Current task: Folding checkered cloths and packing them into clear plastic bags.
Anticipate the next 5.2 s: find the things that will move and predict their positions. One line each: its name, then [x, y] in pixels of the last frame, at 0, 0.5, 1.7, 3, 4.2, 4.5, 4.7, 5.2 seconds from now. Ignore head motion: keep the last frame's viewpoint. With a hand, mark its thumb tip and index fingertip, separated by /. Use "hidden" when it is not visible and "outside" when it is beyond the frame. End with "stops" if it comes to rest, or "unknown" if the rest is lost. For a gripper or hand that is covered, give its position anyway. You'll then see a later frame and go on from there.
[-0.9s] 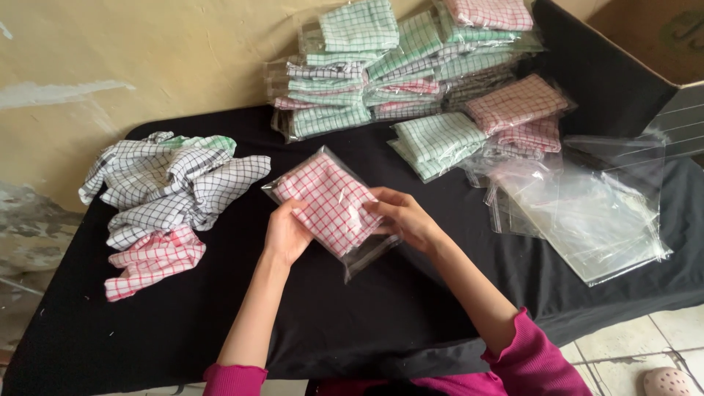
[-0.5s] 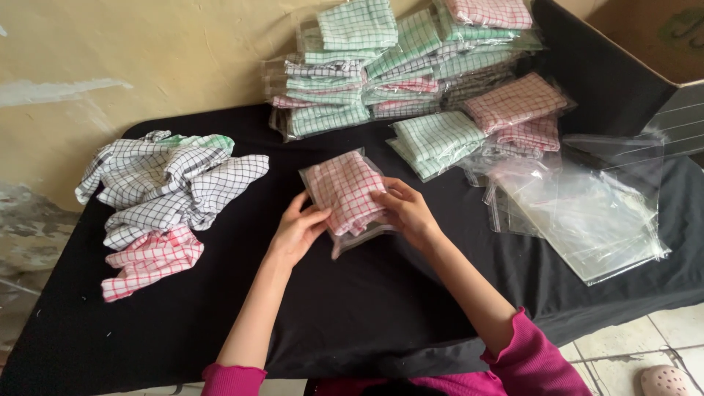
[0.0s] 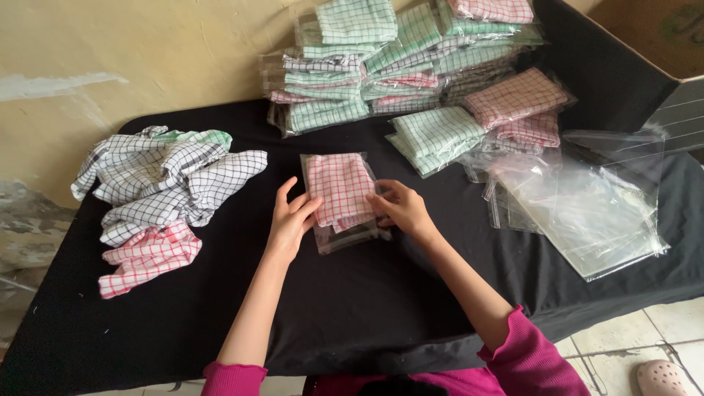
red checkered cloth in clear plastic bag: [341, 196] [340, 190] [368, 172] [371, 238] [340, 212] [336, 222] [345, 235] [356, 234]
left hand: [322, 199]/[293, 177] [326, 205]/[292, 177] [320, 191]/[313, 180] [341, 199]/[330, 196] [299, 184]/[290, 181] [306, 181]/[303, 178] [330, 192]/[326, 178] [330, 191]/[329, 180]
right hand: [370, 199]/[378, 186] [370, 196]/[376, 180] [383, 181]/[400, 146] [395, 185]/[394, 171] [383, 202]/[385, 199] [378, 212]/[382, 215] [383, 204]/[385, 197] [394, 193]/[393, 174]

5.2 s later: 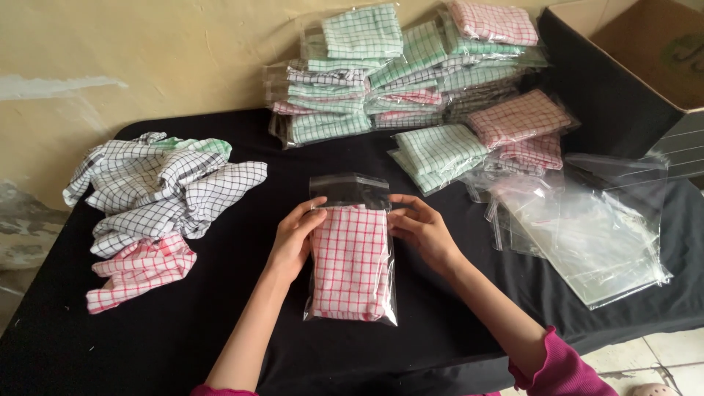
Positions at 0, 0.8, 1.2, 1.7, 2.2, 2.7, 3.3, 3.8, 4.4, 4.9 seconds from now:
left hand: [325, 212]/[325, 199] [327, 213]/[326, 208] [326, 212]/[323, 212] [320, 209]/[319, 214] [317, 209]/[316, 210] [317, 209]/[316, 209] [319, 209]/[317, 209] [320, 207]/[318, 208] [324, 204]/[322, 202] [330, 216]/[316, 196]
right hand: [391, 217]/[391, 195] [388, 214]/[395, 197] [386, 215]/[392, 201] [391, 213]/[395, 195] [397, 212]/[397, 192] [397, 210]/[392, 201] [397, 213]/[393, 200] [397, 214]/[394, 207] [399, 206]/[393, 200] [381, 230]/[380, 216]

